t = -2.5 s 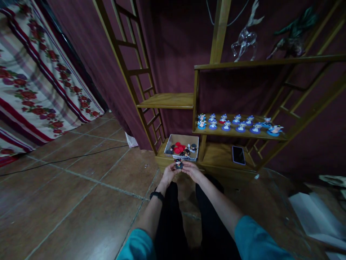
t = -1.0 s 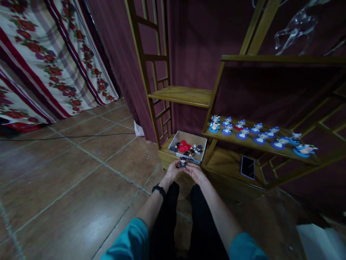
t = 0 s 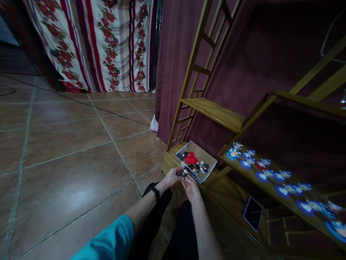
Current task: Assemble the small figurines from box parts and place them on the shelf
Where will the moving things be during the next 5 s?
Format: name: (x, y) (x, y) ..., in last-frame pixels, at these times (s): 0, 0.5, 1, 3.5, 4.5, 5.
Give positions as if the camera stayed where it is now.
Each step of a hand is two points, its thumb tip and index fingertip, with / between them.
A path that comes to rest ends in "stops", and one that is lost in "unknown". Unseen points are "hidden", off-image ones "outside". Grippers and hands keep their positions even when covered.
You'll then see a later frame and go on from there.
right hand: (185, 178)/(187, 174) (187, 178)/(188, 175) (187, 178)/(188, 174) (209, 182)/(210, 177) (190, 178)/(190, 175) (190, 178)/(191, 175)

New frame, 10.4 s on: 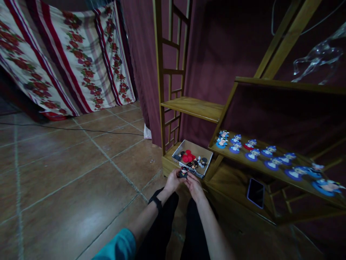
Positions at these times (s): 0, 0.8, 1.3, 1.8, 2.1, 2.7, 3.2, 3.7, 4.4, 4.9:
small black-haired figurine on a dark round base: (183, 173) (182, 172) (180, 169) (182, 173) (182, 173) (179, 170) (179, 168) (180, 164) (184, 174) (183, 174)
left hand: (187, 180)/(185, 171) (186, 180)/(184, 172) (183, 176)/(182, 171) (187, 179)/(182, 172) (187, 181)/(184, 172) (183, 178)/(182, 173) (181, 173)/(182, 171) (184, 171)/(184, 167) (188, 181)/(185, 172) (187, 181)/(184, 172)

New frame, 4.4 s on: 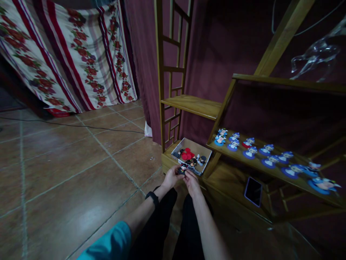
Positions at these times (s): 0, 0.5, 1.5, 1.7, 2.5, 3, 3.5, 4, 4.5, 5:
small black-haired figurine on a dark round base: (182, 170) (181, 170) (180, 123) (190, 106) (211, 109) stops
left hand: (186, 177)/(184, 168) (184, 177)/(183, 168) (184, 129)/(183, 121) (194, 112)/(193, 103) (214, 114)/(213, 112) (214, 115)/(211, 112) (214, 115)/(212, 112) (213, 116)/(211, 113) (213, 116)/(211, 112) (210, 108)/(210, 101)
right hand: (186, 173)/(186, 169) (186, 173)/(186, 169) (193, 172)/(190, 168) (194, 172)/(191, 168) (195, 170)/(192, 168) (194, 171)/(191, 168) (195, 172)/(192, 168) stops

